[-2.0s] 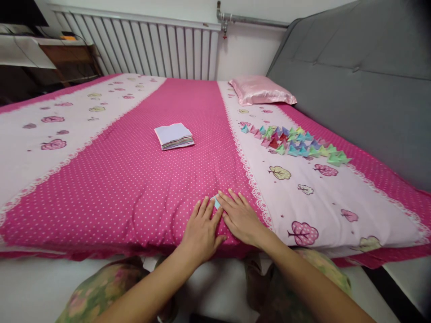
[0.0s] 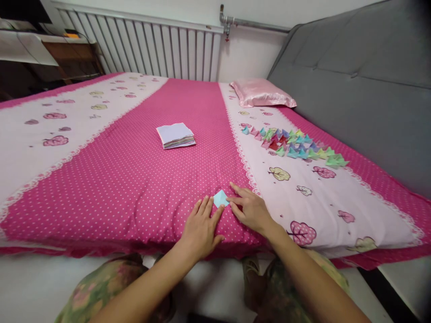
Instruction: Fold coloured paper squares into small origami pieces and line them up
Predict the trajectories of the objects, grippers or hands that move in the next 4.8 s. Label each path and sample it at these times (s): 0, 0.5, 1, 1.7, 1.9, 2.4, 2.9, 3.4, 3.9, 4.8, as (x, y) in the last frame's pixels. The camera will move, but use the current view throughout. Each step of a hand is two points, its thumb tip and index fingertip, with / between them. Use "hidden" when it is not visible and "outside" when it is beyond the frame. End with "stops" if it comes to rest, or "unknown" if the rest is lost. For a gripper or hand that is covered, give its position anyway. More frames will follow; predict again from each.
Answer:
light blue origami paper: (221, 199) (220, 199) (221, 199) (222, 199) (223, 198) (214, 207) (217, 212) (223, 212) stops
right hand: (233, 202)/(226, 198) (229, 204)/(222, 193) (230, 200)/(224, 187) (223, 193)/(222, 190) (222, 190)/(221, 190) (218, 200)/(216, 201) (217, 202)/(216, 203) (221, 198)/(224, 203) stops

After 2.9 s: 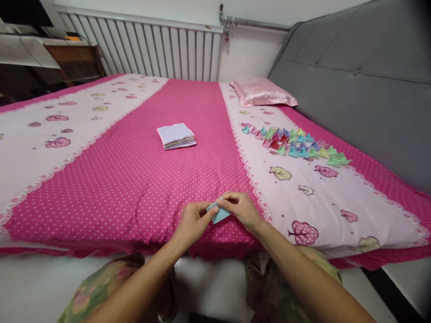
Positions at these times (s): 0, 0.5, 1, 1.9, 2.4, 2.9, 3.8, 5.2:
light blue origami paper: (218, 212) (224, 212) (223, 211) (225, 211) (223, 220) (211, 206) (217, 208) (217, 204)
left hand: (220, 208)/(220, 218) (220, 209)/(216, 224) (226, 214)/(224, 222) (229, 223)/(227, 220) (227, 215)/(225, 224) (213, 201)/(213, 207) (218, 203)/(223, 208) (220, 202)/(225, 209)
right hand: (218, 202)/(217, 204) (222, 198)/(225, 203) (222, 198)/(226, 204) (224, 197)/(227, 204) (216, 207)/(216, 208) (224, 211)/(215, 203) (218, 208)/(217, 205) (221, 200)/(225, 200)

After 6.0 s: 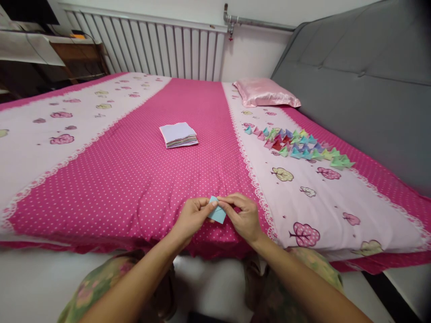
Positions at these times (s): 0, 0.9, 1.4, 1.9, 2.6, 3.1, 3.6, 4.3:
light blue origami paper: (217, 211) (215, 207) (218, 210) (220, 208) (221, 195) (219, 204) (216, 200) (218, 197)
left hand: (221, 201)/(220, 214) (215, 197)/(216, 211) (217, 200)/(216, 208) (217, 200)/(216, 209) (215, 198)/(213, 205) (217, 201)/(213, 202) (211, 196)/(209, 197) (217, 206)/(212, 197)
right hand: (222, 203)/(217, 199) (222, 201)/(223, 204) (225, 199)/(227, 206) (219, 207)/(215, 207) (219, 203)/(217, 201) (217, 212)/(214, 209) (219, 208)/(220, 206) (224, 202)/(224, 197)

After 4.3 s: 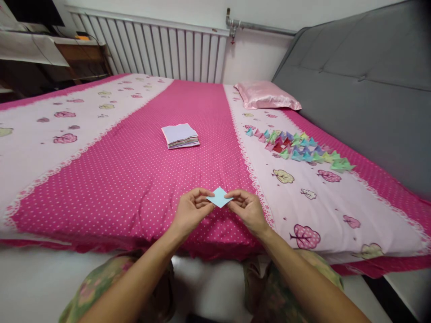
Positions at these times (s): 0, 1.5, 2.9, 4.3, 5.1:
light blue origami paper: (220, 197) (220, 200) (219, 206) (223, 211) (218, 199)
left hand: (219, 206)/(214, 197) (220, 202)/(217, 194) (218, 201)/(215, 202) (220, 207)/(221, 214) (216, 202)/(215, 205)
right hand: (226, 203)/(226, 197) (223, 202)/(230, 198) (221, 206)/(223, 196) (229, 198)/(231, 205) (218, 208)/(225, 218)

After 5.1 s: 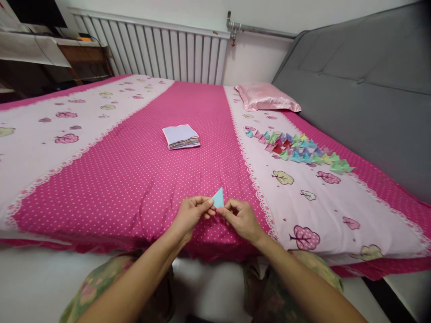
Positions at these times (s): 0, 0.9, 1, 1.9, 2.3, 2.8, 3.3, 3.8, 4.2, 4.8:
left hand: (216, 202)/(215, 205) (215, 200)/(212, 205) (215, 200)/(213, 205) (223, 206)/(218, 201) (219, 205)/(218, 206) (222, 209)/(220, 204) (225, 215)/(219, 209) (225, 216)/(219, 210) (227, 219)/(217, 204) (223, 211)/(216, 193)
right hand: (219, 208)/(225, 218) (218, 209)/(221, 215) (218, 210)/(222, 215) (224, 200)/(225, 204) (223, 201)/(224, 199) (223, 202)/(223, 199) (221, 204)/(219, 202) (222, 206)/(223, 205) (224, 209)/(225, 208) (227, 203)/(226, 200)

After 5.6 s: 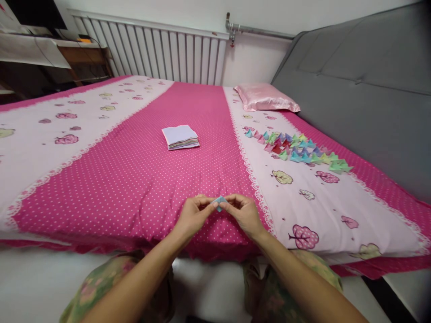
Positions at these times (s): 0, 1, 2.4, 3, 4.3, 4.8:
left hand: (219, 204)/(222, 207) (229, 220)/(223, 222) (224, 208)/(221, 212) (221, 206)/(219, 216) (217, 207)/(218, 206) (217, 208)/(219, 206)
right hand: (221, 203)/(220, 202) (220, 208)/(224, 212) (225, 198)/(226, 203) (227, 197)/(226, 206) (219, 210)/(217, 206) (223, 207)/(217, 206)

